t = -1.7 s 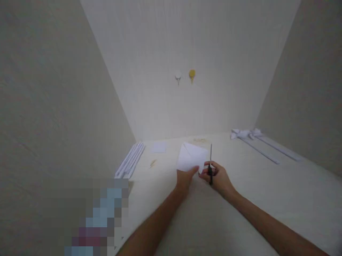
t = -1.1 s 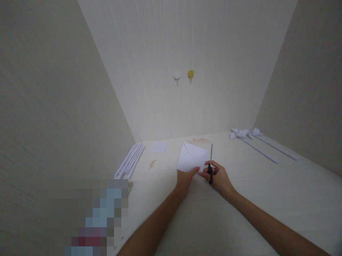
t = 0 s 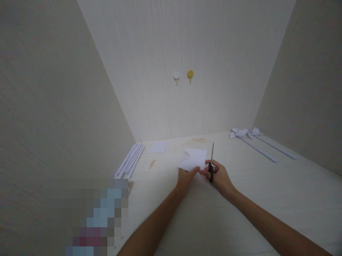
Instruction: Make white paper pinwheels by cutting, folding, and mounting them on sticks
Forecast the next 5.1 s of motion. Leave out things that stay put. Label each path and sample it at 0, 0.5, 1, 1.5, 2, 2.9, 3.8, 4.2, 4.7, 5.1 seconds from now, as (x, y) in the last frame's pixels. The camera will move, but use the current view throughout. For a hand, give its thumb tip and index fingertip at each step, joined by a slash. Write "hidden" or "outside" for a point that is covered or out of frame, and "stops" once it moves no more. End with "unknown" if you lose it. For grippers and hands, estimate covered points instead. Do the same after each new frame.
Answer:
white paper square with diagonal cuts: (193, 159) (176, 156) (175, 156) (176, 156) (176, 155) (176, 156) (176, 156) (176, 156) (174, 156) (193, 160)
black-handled scissors: (212, 164) (200, 174) (200, 177) (200, 176) (200, 176) (200, 177) (200, 177) (200, 177) (199, 177) (213, 162)
left hand: (200, 167)/(199, 165) (183, 158)/(182, 157) (182, 157)/(182, 158) (182, 158)/(184, 160) (182, 158)/(183, 159) (182, 158)/(183, 159) (183, 159)/(183, 160) (183, 158)/(183, 160) (181, 158)/(181, 159) (199, 168)/(197, 164)
right hand: (200, 170)/(204, 164) (197, 179)/(195, 178) (198, 182)/(195, 182) (197, 182)/(196, 184) (197, 182)/(195, 181) (198, 181)/(200, 186) (197, 181)/(198, 186) (198, 181)/(201, 189) (197, 181)/(197, 182) (204, 168)/(207, 163)

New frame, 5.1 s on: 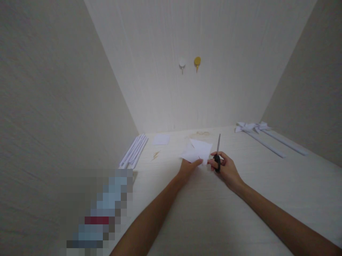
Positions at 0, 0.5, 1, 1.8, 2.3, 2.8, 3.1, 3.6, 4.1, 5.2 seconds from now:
left hand: (203, 160)/(201, 156) (204, 160)/(203, 156) (203, 160)/(202, 155) (205, 163)/(205, 158) (205, 164)/(205, 158) (204, 165)/(207, 159) stops

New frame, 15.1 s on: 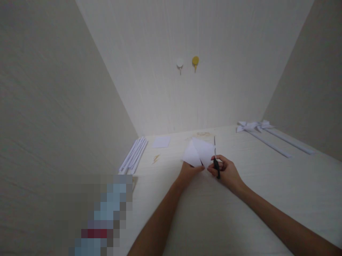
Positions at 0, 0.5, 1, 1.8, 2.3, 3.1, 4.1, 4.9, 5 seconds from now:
white paper square with diagonal cuts: (199, 154) (199, 153) (201, 152) (199, 154) (198, 159) (188, 152) (192, 156) stops
black-handled scissors: (215, 159) (214, 159) (216, 157) (221, 153) (220, 154) (229, 146) (222, 155) (220, 154) (219, 153)
left hand: (205, 166)/(205, 159) (203, 162)/(203, 157) (188, 153)/(192, 149) (195, 159)/(197, 156) (195, 159)/(194, 154) (186, 155)/(184, 151) (190, 156)/(188, 152) stops
right hand: (207, 170)/(211, 161) (205, 171)/(211, 161) (207, 167)/(212, 160) (212, 162)/(215, 154) (211, 165)/(214, 156) (228, 154)/(229, 147) (229, 158)/(227, 156) (228, 162)/(226, 162) (227, 162)/(224, 160)

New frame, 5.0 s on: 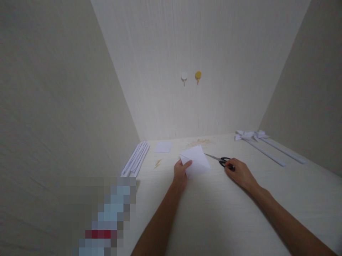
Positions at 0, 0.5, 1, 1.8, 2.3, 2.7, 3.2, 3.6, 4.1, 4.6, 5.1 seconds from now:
white paper square with diagonal cuts: (195, 161) (196, 162) (199, 166) (200, 168) (203, 171) (204, 170) (206, 172) stops
left hand: (193, 161)/(191, 157) (194, 162)/(192, 158) (200, 165)/(196, 161) (201, 169)/(197, 163) (204, 170)/(202, 168) (203, 168)/(203, 170) (206, 169)/(205, 173) (207, 170)/(206, 173) (206, 170)/(206, 173) (207, 171)/(205, 177) (206, 172)/(207, 175)
right hand: (228, 168)/(225, 167) (219, 161)/(216, 161) (210, 170)/(214, 166) (215, 174)/(210, 173) (211, 175)/(212, 177) (210, 171)/(212, 174) (210, 170)/(210, 174) (209, 170)/(210, 172) (210, 169)/(210, 172) (211, 169)/(211, 172) (210, 171)/(210, 166)

